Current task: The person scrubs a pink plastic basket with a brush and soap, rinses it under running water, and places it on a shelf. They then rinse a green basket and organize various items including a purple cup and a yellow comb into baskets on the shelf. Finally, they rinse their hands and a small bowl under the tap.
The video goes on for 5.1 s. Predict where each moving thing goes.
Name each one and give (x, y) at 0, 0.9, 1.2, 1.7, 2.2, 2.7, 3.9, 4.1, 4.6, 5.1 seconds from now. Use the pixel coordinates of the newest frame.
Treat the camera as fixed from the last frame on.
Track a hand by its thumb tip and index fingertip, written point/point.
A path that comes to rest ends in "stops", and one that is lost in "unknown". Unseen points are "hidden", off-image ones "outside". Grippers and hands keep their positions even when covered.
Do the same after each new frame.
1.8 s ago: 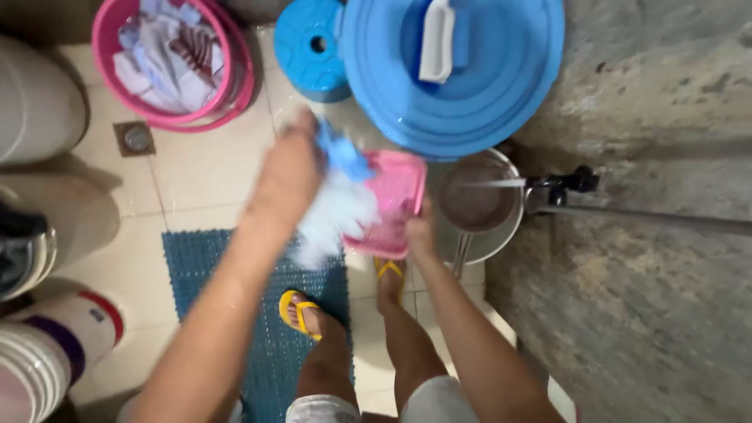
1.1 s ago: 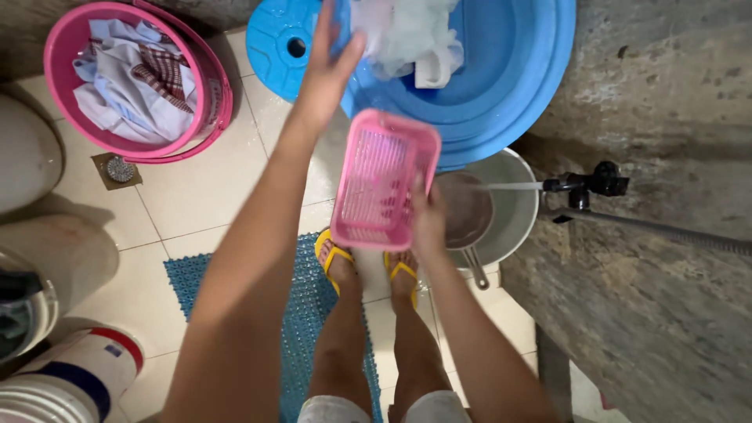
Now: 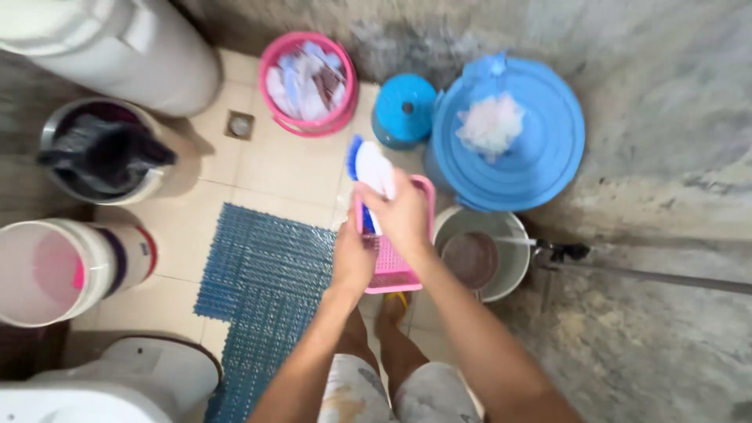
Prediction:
pink plastic basket: (397, 241) (373, 212) (375, 222) (346, 226) (324, 178) (323, 201) (218, 228) (224, 196) (221, 140) (241, 153)
white scrub brush with blue bristles: (371, 176) (318, 243) (342, 258) (337, 256) (248, 245) (182, 275) (233, 247) (258, 197) (215, 225) (238, 253)
left hand: (366, 243)/(357, 192) (348, 240)/(312, 193) (354, 247)/(331, 190) (356, 245)/(318, 194) (299, 201)/(263, 138) (283, 230)/(249, 162) (162, 240)/(216, 141) (180, 222)/(202, 118) (174, 185)/(134, 81) (204, 190)/(188, 111)
right hand: (378, 184)/(397, 175) (347, 200)/(370, 182) (352, 209)/(372, 199) (366, 203)/(357, 197) (302, 176)/(317, 167) (285, 190)/(324, 178) (345, 215)/(341, 199) (315, 178)/(342, 163) (282, 202)/(309, 165) (297, 229)/(325, 211)

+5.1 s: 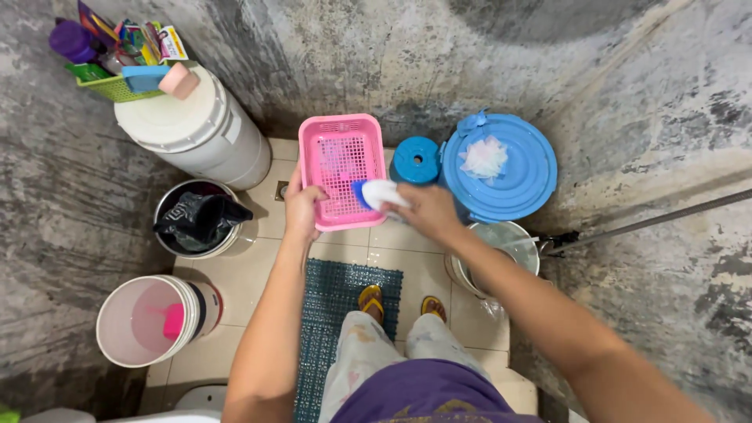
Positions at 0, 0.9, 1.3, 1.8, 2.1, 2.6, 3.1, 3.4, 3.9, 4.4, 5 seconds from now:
pink plastic basket: (343, 172) (400, 178) (452, 227) (447, 254) (465, 241) (469, 230) (440, 256) (464, 250) (470, 251) (449, 239) (449, 233)
white scrub brush with blue bristles: (380, 195) (395, 221) (464, 243) (567, 192) (579, 183) (579, 183) (579, 183) (570, 189) (501, 217) (475, 203) (486, 218)
brown plastic water dipper: (491, 268) (491, 268) (491, 268) (491, 268) (491, 268) (527, 279) (507, 265) stops
left hand: (324, 194)/(313, 151) (384, 182)/(369, 154) (438, 233)/(443, 212) (433, 249)/(430, 245) (451, 253)/(445, 236) (453, 250)/(447, 226) (423, 264)/(417, 249) (443, 249)/(439, 239) (461, 256)/(450, 225) (451, 249)/(437, 222) (434, 242)/(440, 224)
right hand: (383, 209)/(396, 200) (375, 206)/(383, 204) (465, 262)/(467, 252) (563, 203)/(570, 193) (578, 206)/(582, 200) (543, 313)/(557, 307) (541, 239)/(554, 223) (554, 201)/(582, 193) (485, 240)/(493, 227) (457, 228)/(469, 220) (470, 231)/(471, 231)

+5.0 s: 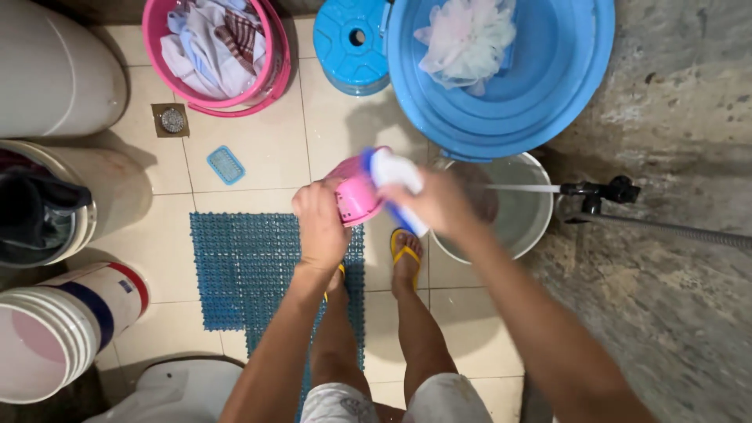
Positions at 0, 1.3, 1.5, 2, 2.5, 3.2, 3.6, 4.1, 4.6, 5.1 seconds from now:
pink plastic basket: (356, 192) (361, 225) (357, 251) (324, 241) (320, 239) (302, 236) (284, 211) (277, 219) (274, 235) (261, 258)
white scrub brush with blue bristles: (396, 188) (411, 212) (407, 224) (331, 215) (322, 223) (328, 224) (323, 189) (279, 251) (297, 263) (317, 332)
left hand: (335, 210)/(336, 181) (350, 206)/(328, 173) (339, 243)/(350, 227) (329, 233)/(333, 226) (288, 203)/(314, 216) (275, 202)/(300, 221) (272, 201)/(291, 213) (259, 209)/(283, 224) (233, 225)/(266, 259) (118, 247)/(180, 285)
right hand: (387, 189)/(394, 181) (425, 208)/(404, 196) (413, 213)/(407, 218) (356, 217)/(349, 174) (336, 209)/(357, 187) (331, 226)/(355, 213) (324, 204)/(339, 186) (279, 228)/(310, 217) (287, 220)/(308, 204) (305, 156)/(352, 187)

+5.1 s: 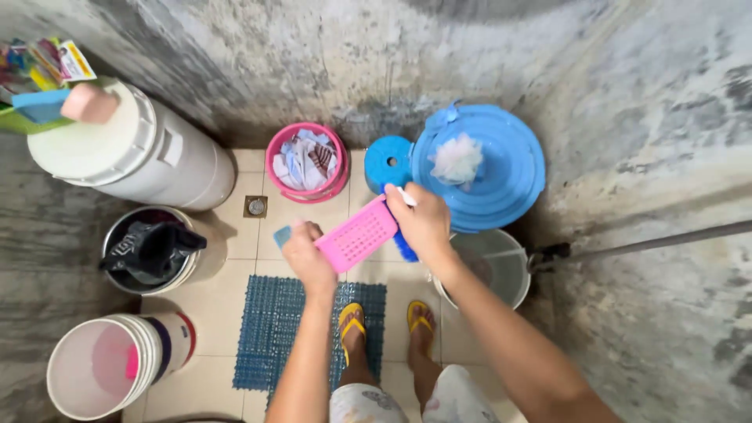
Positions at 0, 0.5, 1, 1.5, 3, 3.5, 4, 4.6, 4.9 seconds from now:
pink plastic basket: (357, 235) (371, 199) (362, 218) (346, 212) (331, 200) (314, 185) (351, 212) (366, 218) (382, 238)
white scrub brush with blue bristles: (402, 220) (379, 232) (397, 170) (365, 209) (368, 194) (376, 197) (397, 148) (432, 177) (434, 186)
left hand: (301, 217)/(318, 242) (373, 243)/(380, 217) (343, 230)/(347, 223) (304, 211)/(321, 226) (287, 204)/(306, 228) (320, 196)/(320, 224) (283, 199)/(313, 217) (306, 209)/(322, 225) (373, 260)/(377, 243)
right hand: (390, 185)/(406, 203) (357, 247)/(379, 232) (365, 193)/(374, 178) (340, 213)/(361, 201) (334, 211)/(353, 200) (345, 184)/(365, 193) (369, 144)/(408, 139) (434, 149)/(433, 170) (422, 173)/(428, 181)

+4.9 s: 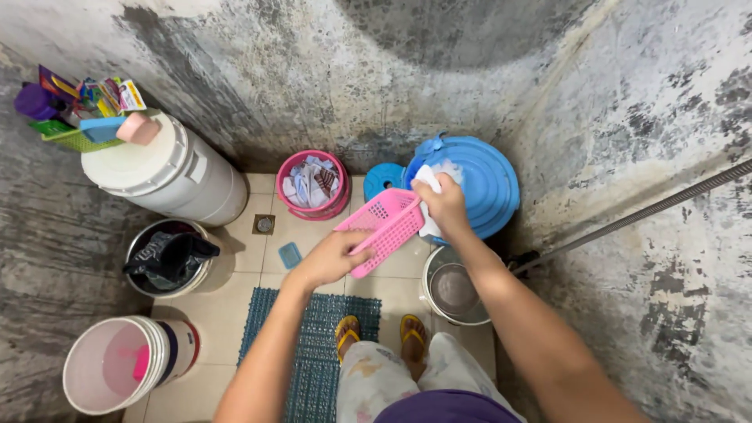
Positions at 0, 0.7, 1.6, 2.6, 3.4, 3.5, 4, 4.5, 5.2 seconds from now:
pink plastic basket: (381, 230) (354, 205) (375, 209) (400, 305) (424, 298) (434, 316) (402, 277) (392, 261) (473, 250)
white scrub brush with blue bristles: (428, 196) (405, 208) (432, 186) (497, 205) (484, 195) (484, 195) (484, 195) (484, 195) (499, 198)
brown plastic water dipper: (454, 288) (454, 288) (454, 288) (454, 288) (475, 306) (473, 286) (448, 218) (464, 233) (541, 247)
left hand: (372, 249)/(376, 236) (387, 228)/(394, 216) (389, 243)/(408, 226) (406, 302)/(411, 293) (439, 316)/(439, 309) (445, 315)/(434, 322) (412, 281)/(402, 270) (434, 253)/(434, 252) (493, 219)/(478, 201)
right hand: (416, 181)/(421, 189) (400, 174)/(410, 175) (423, 159)/(424, 166) (492, 230)/(489, 216) (482, 337)/(485, 337) (472, 316)/(467, 315) (433, 247)/(434, 246) (441, 269)/(446, 267) (509, 276)/(511, 276)

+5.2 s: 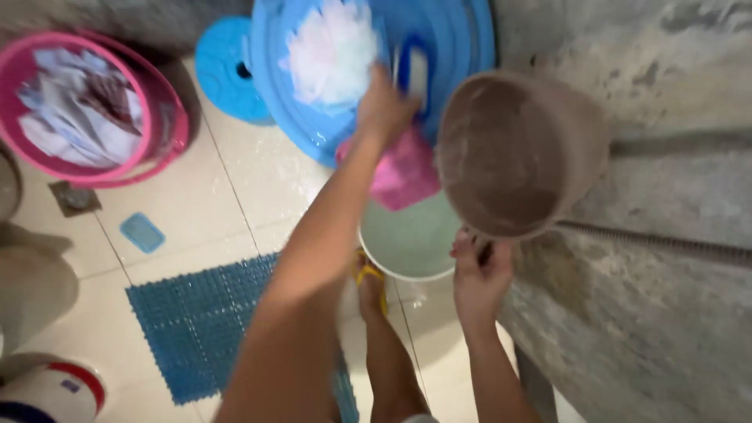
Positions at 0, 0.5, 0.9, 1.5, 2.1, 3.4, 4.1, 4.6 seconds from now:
pink plastic basket: (396, 168) (319, 247) (297, 263) (281, 135) (312, 90) (244, 346) (271, 371) outside
white scrub brush with blue bristles: (412, 73) (250, 188) (264, 223) (351, 118) outside (129, 306) outside outside
white mesh bath pouf with blue strap: (333, 53) (333, 53) (333, 53) (344, 49) (360, 26) (218, 260) (173, 307) outside
brown plastic water dipper: (519, 155) (431, 192) (418, 231) (487, 115) outside (437, 207) (440, 106) (324, 342)
left hand: (417, 97)/(381, 66) (301, 201)/(291, 166) (321, 217)/(305, 199) (355, 129)/(346, 95) (342, 23)/outside (178, 276)/(201, 279) (153, 325)/(188, 300) outside/(105, 421)
right hand: (465, 233)/(470, 229) (411, 265)/(421, 264) (423, 276)/(427, 285) (429, 215)/(443, 205) (425, 111)/(442, 104) (428, 230)/(421, 230) (397, 190)/(418, 168) (199, 350)/(212, 322)

